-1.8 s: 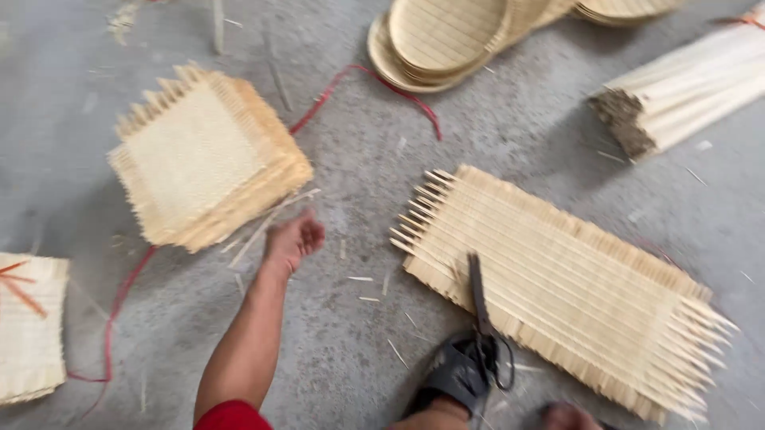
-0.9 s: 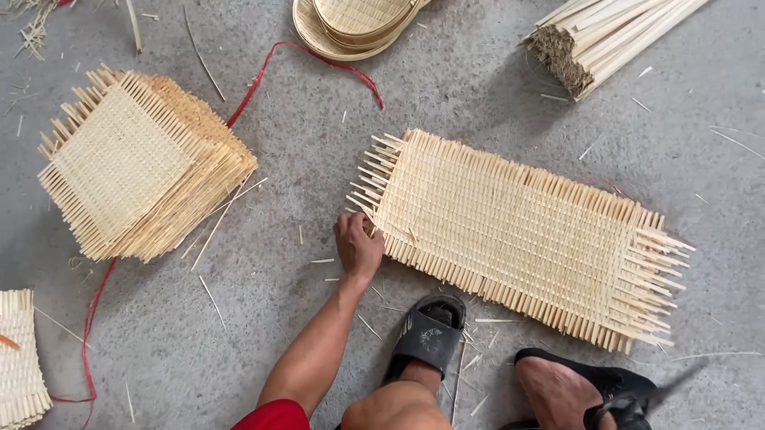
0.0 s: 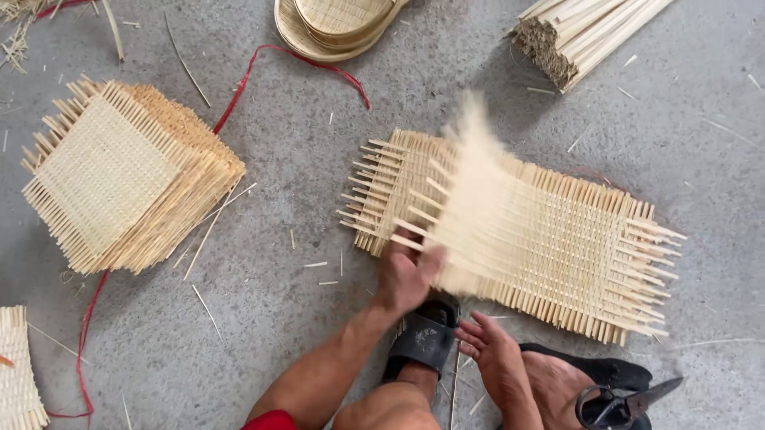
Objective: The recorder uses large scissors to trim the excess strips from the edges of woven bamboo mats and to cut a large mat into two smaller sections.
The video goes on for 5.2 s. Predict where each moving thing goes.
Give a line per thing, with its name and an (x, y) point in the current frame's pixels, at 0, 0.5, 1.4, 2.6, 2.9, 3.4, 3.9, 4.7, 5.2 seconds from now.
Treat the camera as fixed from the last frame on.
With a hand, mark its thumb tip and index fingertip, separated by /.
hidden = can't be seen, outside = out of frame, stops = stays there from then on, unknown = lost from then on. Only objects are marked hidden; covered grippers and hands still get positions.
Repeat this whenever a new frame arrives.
long woven bamboo mat: (526, 233) (577, 239) (523, 235) (563, 217) (580, 219) (524, 231) (514, 229) (491, 209) (492, 217)
left hand: (433, 244)/(424, 230) (424, 240)/(422, 234) (400, 245)/(376, 241) (454, 276)/(448, 262) (415, 263)/(415, 256) (381, 237)/(361, 233) (380, 234)/(365, 228) (381, 224)/(383, 215) (372, 230)/(375, 218)
right hand: (486, 332)/(478, 320) (612, 323)/(624, 302) (541, 294)/(543, 293) (574, 298)/(550, 300) (610, 317)/(587, 289) (530, 279)/(527, 274) (521, 276)/(519, 274) (534, 278)/(514, 285) (540, 273)/(536, 268)

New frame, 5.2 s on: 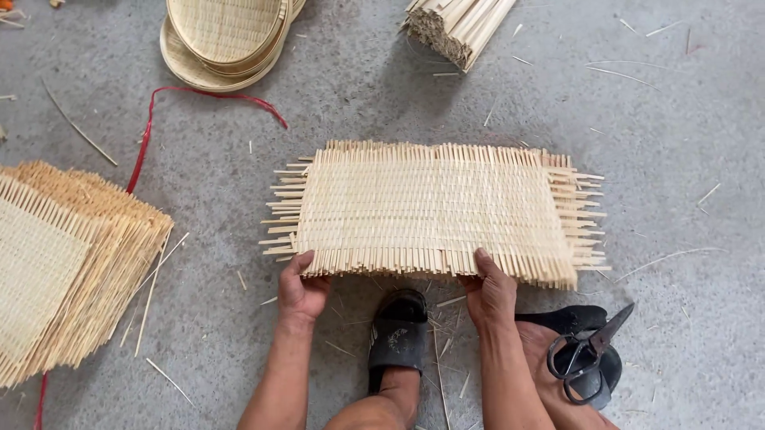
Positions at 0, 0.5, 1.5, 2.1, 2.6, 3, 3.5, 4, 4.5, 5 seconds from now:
large black scissors: (588, 352) (588, 352) (461, 366) (427, 305) (431, 289) (428, 286) (428, 272) (447, 274) (431, 241) (430, 225)
left hand: (310, 255)/(312, 241) (374, 261)/(374, 258) (397, 255)/(396, 249) (392, 255)/(393, 251) (394, 255)/(394, 253) stops
right hand: (484, 254)/(480, 249) (504, 290)/(506, 295) (477, 406)/(476, 398) (419, 325)/(423, 338) (420, 300)/(421, 322) (420, 312)/(426, 322) (418, 293)/(422, 311) (443, 287)/(431, 303) (424, 269)/(425, 276) (427, 252)/(423, 263)

